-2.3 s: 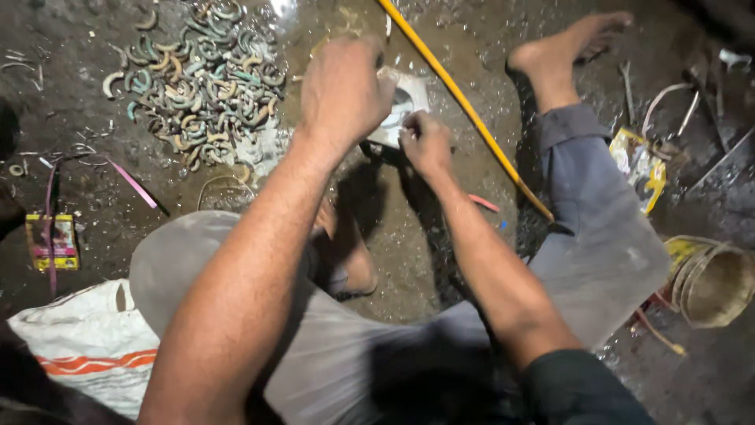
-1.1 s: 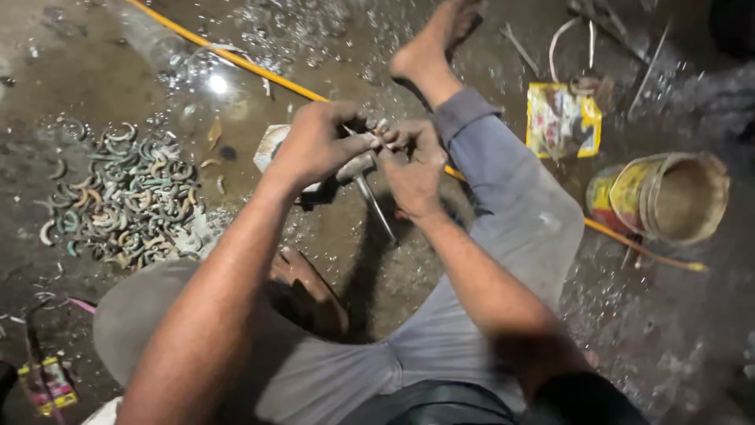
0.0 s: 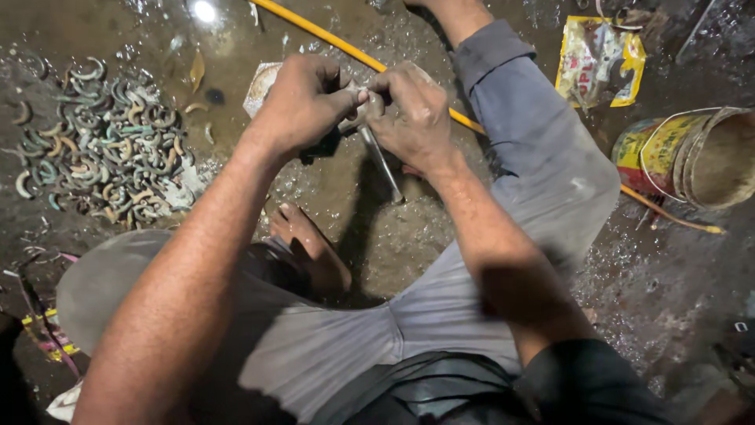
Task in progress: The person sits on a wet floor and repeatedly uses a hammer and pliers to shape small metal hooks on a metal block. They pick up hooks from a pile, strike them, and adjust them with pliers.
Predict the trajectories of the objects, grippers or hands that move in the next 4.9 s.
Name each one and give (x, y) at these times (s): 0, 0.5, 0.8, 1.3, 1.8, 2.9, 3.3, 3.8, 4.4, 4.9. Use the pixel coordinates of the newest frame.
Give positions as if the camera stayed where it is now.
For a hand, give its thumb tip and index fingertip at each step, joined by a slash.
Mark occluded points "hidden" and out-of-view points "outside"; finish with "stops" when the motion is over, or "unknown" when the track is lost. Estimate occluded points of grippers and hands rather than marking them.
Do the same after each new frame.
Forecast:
red-handled pliers: (409, 170) (409, 170) (450, 170) (391, 117) (392, 136) (388, 138) (378, 144) (372, 142) (336, 150) (322, 154)
white sack with orange stripe: (65, 405) (65, 405) (65, 405) (65, 405) (65, 405) (65, 405) (65, 405) (65, 405) (65, 405) (199, 423)
small metal hook: (361, 94) (340, 83) (328, 75) (320, 64) (334, 71) (319, 52) (325, 35) hidden hidden hidden
left hand: (360, 97)/(336, 105) (341, 87)/(328, 82) (332, 83)/(331, 82) (322, 75)/(327, 69) (330, 78)/(330, 67) (316, 68)/(314, 54) (314, 42)/(310, 35) (92, 93)/(89, 83) (118, 317)/(110, 314) (233, 382)/(234, 380)
right hand: (371, 93)/(376, 87) (405, 154)/(415, 138) (415, 155)/(422, 150) (387, 139)/(391, 121) (386, 157)/(386, 138) (376, 155)/(370, 150) (376, 151)/(371, 162) (387, 120)/(390, 116) (362, 128)/(367, 127) (353, 139)/(364, 146)

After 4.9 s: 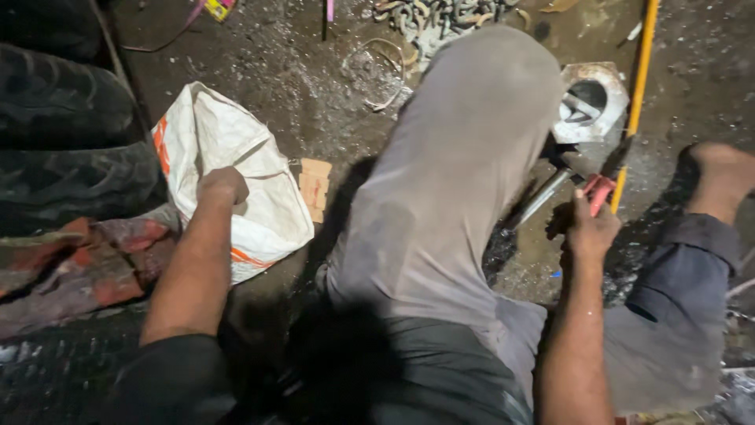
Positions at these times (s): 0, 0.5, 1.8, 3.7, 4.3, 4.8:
metal hammer: (550, 185) (550, 185) (550, 185) (550, 185) (651, 223) (634, 188)
red-handled pliers: (603, 185) (600, 196) (630, 208) (574, 229) (561, 235) (561, 235)
white sack with orange stripe: (230, 189) (234, 191) (234, 153) (393, 162) stops
left hand: (235, 187)/(233, 186) (273, 151)/(268, 148) (298, 117)/(294, 124) unknown
right hand: (580, 193)/(573, 204) (575, 204)/(570, 212) (608, 209)/(603, 212) (546, 221)/(561, 223) (606, 235)/(600, 239) (599, 196)/(586, 210)

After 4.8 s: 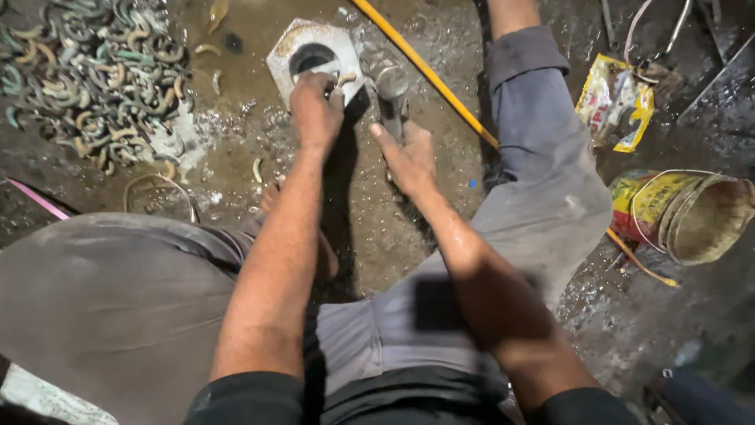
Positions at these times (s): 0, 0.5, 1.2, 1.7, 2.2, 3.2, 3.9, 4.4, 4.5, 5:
metal hammer: (390, 97) (386, 74) (462, 52) (388, 79) (377, 109) (402, 82) (390, 78) (386, 76) (461, 54) (382, 86)
right hand: (374, 128)/(384, 142) (375, 111)/(380, 127) (419, 99)/(414, 122) (375, 110)/(384, 132) (372, 126)/(382, 141) (378, 120)/(389, 120) (377, 119)/(391, 127) (377, 116)/(388, 122) (404, 106)/(406, 114) (371, 119)/(385, 131)

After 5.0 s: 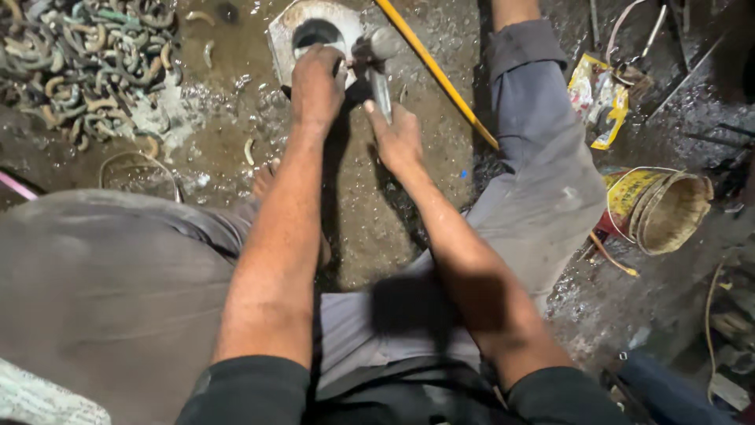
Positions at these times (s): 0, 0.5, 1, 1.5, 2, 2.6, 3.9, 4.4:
metal hammer: (375, 66) (367, 78) (442, 49) (371, 78) (377, 68) (377, 60) (390, 83) (379, 64)
pile of small metal hooks: (88, 68) (88, 68) (88, 68) (88, 68) (88, 68) (47, 28) (42, 36) (29, 5)
small metal hook: (348, 64) (342, 60) (352, 57) (335, 42) hidden hidden hidden hidden
left hand: (342, 72)/(338, 57) (333, 67)/(336, 49) (342, 67)/(337, 49) (319, 38)/(319, 16) outside (108, 21)/outside outside outside
right hand: (368, 101)/(380, 115) (361, 110)/(374, 118) (407, 89)/(405, 104) (362, 109)/(376, 119) (368, 100)/(372, 116) (363, 94)/(369, 106) (370, 112)/(401, 115) (359, 97)/(364, 113)

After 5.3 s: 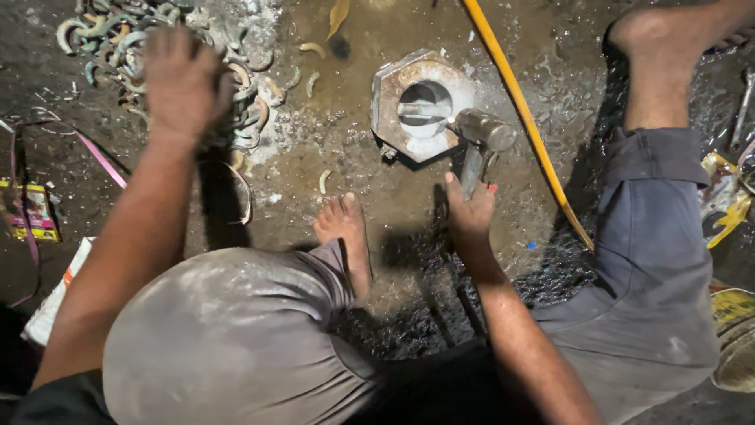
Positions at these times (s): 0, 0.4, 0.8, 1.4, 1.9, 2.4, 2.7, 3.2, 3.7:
metal hammer: (479, 146) (481, 144) (479, 142) (482, 146) (485, 144) (483, 140) (483, 141) (476, 147) (544, 152)
pile of small metal hooks: (171, 68) (165, 67) (155, 64) (221, 113) stops
small rusty metal hook: hidden hidden hidden hidden hidden hidden hidden (378, 64) (464, 144)
left hand: (223, 78)/(206, 69) (283, 106)/(283, 73) (250, 86)/(235, 58) (309, 102)/(326, 69) (286, 124)/(291, 105) (336, 185)/(330, 170) (302, 152)/(293, 146) (350, 92)/(377, 74) (453, 135)/(466, 126)
right hand: (451, 177)/(451, 188) (451, 175)/(450, 187) (451, 176)/(448, 186) (453, 176)/(451, 185) (456, 176)/(461, 184) (453, 175)/(455, 186) (452, 177)/(463, 180) (453, 176)/(456, 189) (505, 177)/(495, 194)

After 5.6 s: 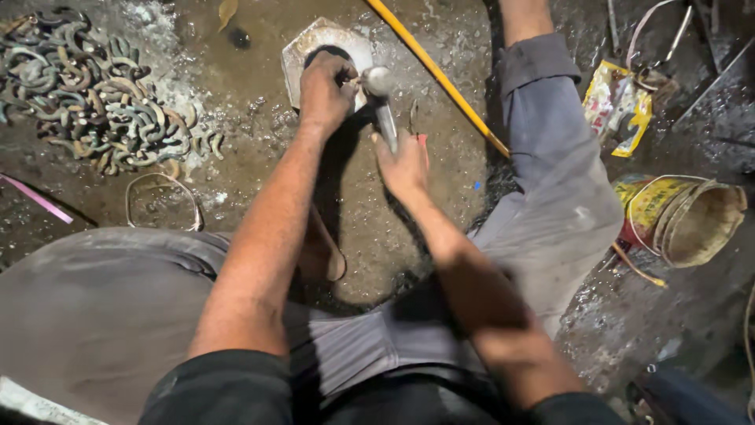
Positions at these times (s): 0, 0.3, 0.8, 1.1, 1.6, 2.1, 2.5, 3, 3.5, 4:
metal hammer: (381, 100) (501, 70) (448, 58) (384, 101) (387, 97) (388, 89) (424, 67) (390, 77) (395, 70) (408, 74)
small rusty metal hook: (355, 81) (364, 84) (362, 79) (356, 87) (361, 79) (362, 73) (365, 71) (361, 73) (366, 63) (369, 65)
left hand: (353, 86)/(352, 76) (352, 84)/(350, 76) (347, 81)/(347, 74) (350, 84)/(347, 77) (350, 83)/(347, 75) (349, 79)/(347, 70) (349, 74)/(348, 67) stops
right hand: (381, 132)/(392, 136) (416, 116)/(420, 120) (414, 117)/(418, 131) (379, 127)/(393, 131) (380, 126)/(393, 134) (382, 121)/(397, 135) (396, 111)/(408, 128) (383, 114)/(397, 127) (386, 111)/(402, 120) (395, 108)/(405, 116)

